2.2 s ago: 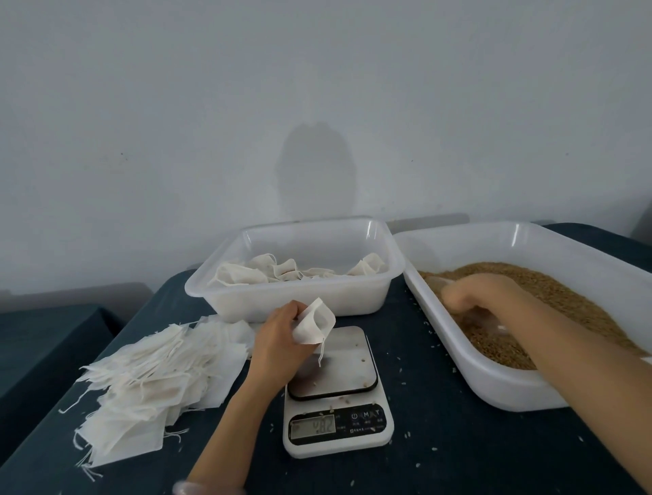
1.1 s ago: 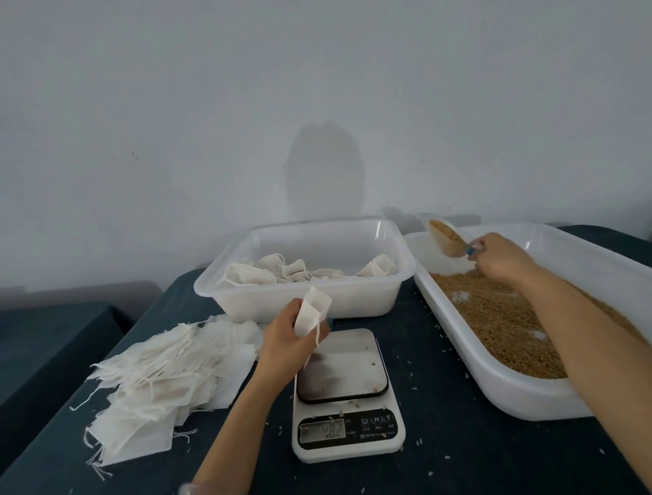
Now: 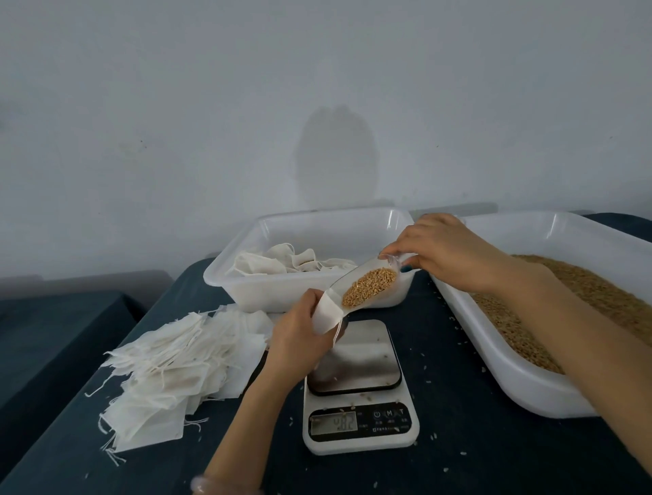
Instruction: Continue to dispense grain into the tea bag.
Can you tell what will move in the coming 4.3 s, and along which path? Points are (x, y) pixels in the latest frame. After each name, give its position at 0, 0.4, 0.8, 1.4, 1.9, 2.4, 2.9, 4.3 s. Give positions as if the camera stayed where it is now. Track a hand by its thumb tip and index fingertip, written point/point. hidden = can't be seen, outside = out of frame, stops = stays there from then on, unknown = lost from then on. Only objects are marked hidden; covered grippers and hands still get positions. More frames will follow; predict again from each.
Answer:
clear plastic scoop: (377, 278) (374, 281) (371, 280) (373, 275) (376, 273) (382, 265) (484, 261) (498, 301)
white drawstring tea bag: (327, 314) (332, 321) (334, 322) (333, 325) (331, 325) (322, 325) (317, 317) (336, 329)
left hand: (344, 320)/(330, 306) (351, 324)/(334, 303) (356, 326)/(340, 302) (354, 321)/(339, 299) (354, 321)/(341, 302) (340, 302)/(339, 303) (319, 286)/(339, 291) (290, 285)/(302, 301)
right hand: (399, 257)/(377, 248) (397, 261)/(371, 248) (402, 261)/(373, 245) (409, 252)/(376, 237) (410, 250)/(378, 236) (418, 258)/(389, 248) (485, 259)/(504, 269) (402, 301)/(401, 305)

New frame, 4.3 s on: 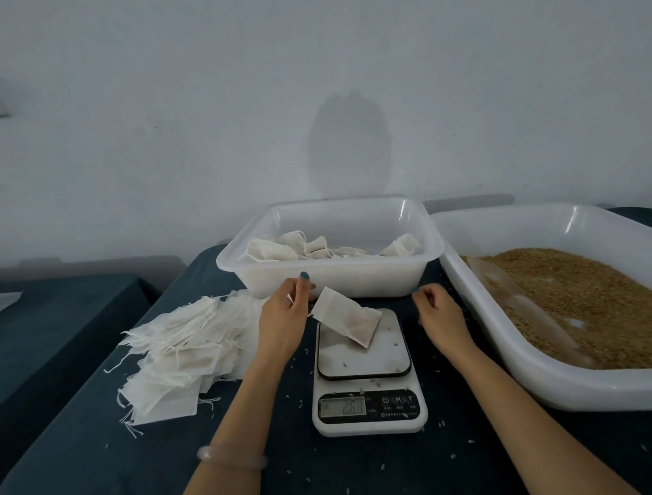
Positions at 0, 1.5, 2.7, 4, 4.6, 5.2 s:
white drawstring tea bag: (346, 316) (375, 230) (368, 244) stops
white drawstring tea bag: hidden hidden hidden (268, 271) (349, 316) (353, 300)
left hand: (301, 272)/(313, 288) (367, 220)/(374, 224) (197, 317)/(200, 320) (253, 267)/(266, 264) (341, 308)/(344, 308) (347, 310)/(342, 315)
right hand: (413, 290)/(412, 295) (403, 300)/(406, 310) (399, 304)/(403, 314) (400, 297)/(401, 304) (369, 306)/(367, 285) (380, 293)/(382, 275)

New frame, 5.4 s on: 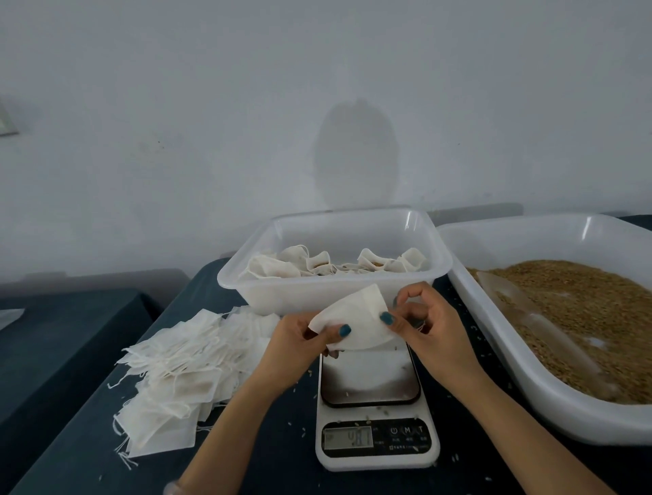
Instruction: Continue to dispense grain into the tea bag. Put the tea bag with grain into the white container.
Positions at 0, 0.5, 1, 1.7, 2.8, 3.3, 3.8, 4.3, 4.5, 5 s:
clear plastic scoop: (523, 308) (523, 308) (523, 308) (523, 308) (523, 308) (523, 308) (525, 309) (527, 309) (518, 295) (536, 293)
white drawstring tea bag: (356, 320) (353, 322) (351, 317) (342, 342) (335, 338) (337, 340) (328, 330) (324, 328) stops
left hand: (346, 325)/(343, 338) (339, 316)/(342, 338) (332, 309)/(336, 320) (369, 358)/(360, 315) (350, 348)/(338, 323) (344, 351)/(336, 323) (323, 343)/(324, 314) stops
right hand: (381, 318)/(394, 308) (376, 324)/(390, 307) (360, 341)/(374, 315) (348, 350)/(346, 342) (354, 341)/(340, 337) (364, 348)/(350, 339) (402, 263)/(398, 249) (538, 337)/(556, 329) (529, 301)/(543, 300) (550, 318)/(537, 290)

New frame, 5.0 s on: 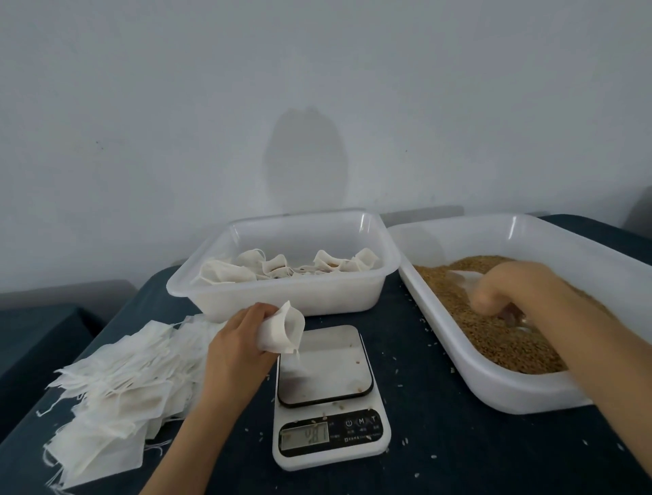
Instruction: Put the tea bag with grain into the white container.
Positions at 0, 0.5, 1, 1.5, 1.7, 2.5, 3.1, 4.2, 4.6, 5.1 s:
clear plastic scoop: (472, 285) (453, 283) (442, 249) (355, 276) (350, 293) (329, 293) (324, 288) (428, 234) (464, 298) (466, 301)
white drawstring tea bag: (280, 331) (281, 330) (272, 317) (277, 320) (276, 320) (287, 337) (285, 337) (266, 344) (319, 325) (309, 346)
left hand: (277, 343)/(276, 319) (279, 343)/(277, 318) (285, 324)/(280, 308) (290, 332)/(286, 311) (291, 331)/(286, 311) (312, 341)/(299, 319) (306, 338)/(297, 314) (268, 307)/(283, 312) (318, 298)/(323, 289) (292, 304)/(293, 301)
right hand: (484, 307)/(474, 282) (452, 290)/(467, 303) (456, 257)/(458, 273) (402, 275)/(381, 268) (396, 287)/(372, 274) (359, 255)/(333, 254) (354, 243)/(332, 244) (439, 244)/(444, 256) (478, 315)/(488, 312) (335, 287)/(336, 288)

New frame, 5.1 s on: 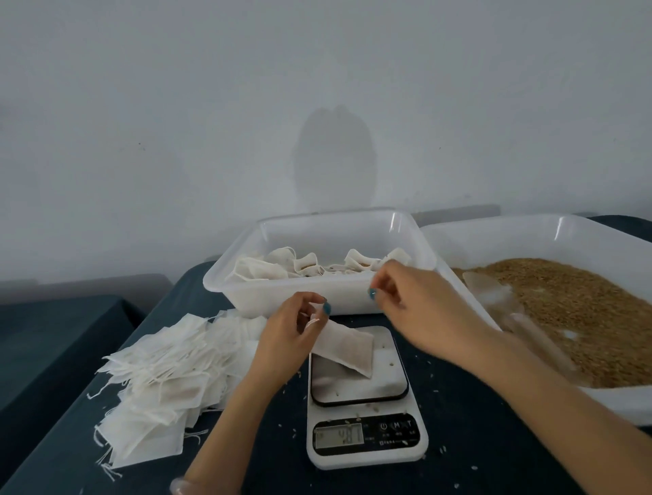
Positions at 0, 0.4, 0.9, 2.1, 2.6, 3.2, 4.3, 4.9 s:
white drawstring tea bag: (342, 346) (338, 348) (342, 346) (353, 260) stops
white drawstring tea bag: hidden hidden hidden hidden hidden hidden (257, 326) (353, 318)
left hand: (327, 303)/(325, 300) (303, 295)/(304, 304) (321, 312)/(314, 306) (331, 236)/(329, 256) (190, 365)/(187, 351) (187, 422)/(176, 420) (224, 296)/(231, 311) (324, 291)/(329, 301)
right hand: (370, 287)/(372, 289) (394, 313)/(397, 319) (398, 309)/(399, 314) (393, 315)/(396, 320) (393, 315)/(395, 322) (389, 316)/(391, 323) (390, 313)/(392, 320) (367, 320)/(372, 301)

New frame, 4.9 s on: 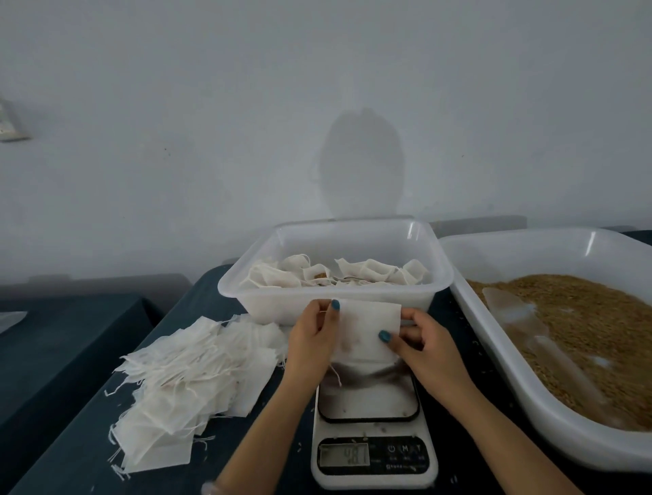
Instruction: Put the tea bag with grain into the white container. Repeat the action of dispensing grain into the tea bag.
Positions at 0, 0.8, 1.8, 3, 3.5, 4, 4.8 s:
clear plastic scoop: (531, 326) (531, 326) (531, 326) (531, 326) (531, 326) (524, 321) (511, 281)
white drawstring tea bag: (365, 331) (363, 311) (362, 329) (353, 339) (355, 332) (351, 327) (353, 333)
left hand: (335, 301)/(340, 312) (339, 306)/(326, 305) (353, 315)/(357, 316) (366, 359)/(364, 333) (368, 349)/(358, 324) (362, 346)/(352, 322) (365, 349)/(355, 327)
right hand: (379, 334)/(385, 315) (387, 324)/(391, 313) (371, 336)/(372, 325) (367, 341)/(363, 338) (393, 311)/(391, 297) (519, 333)/(547, 328) (537, 294)/(533, 298)

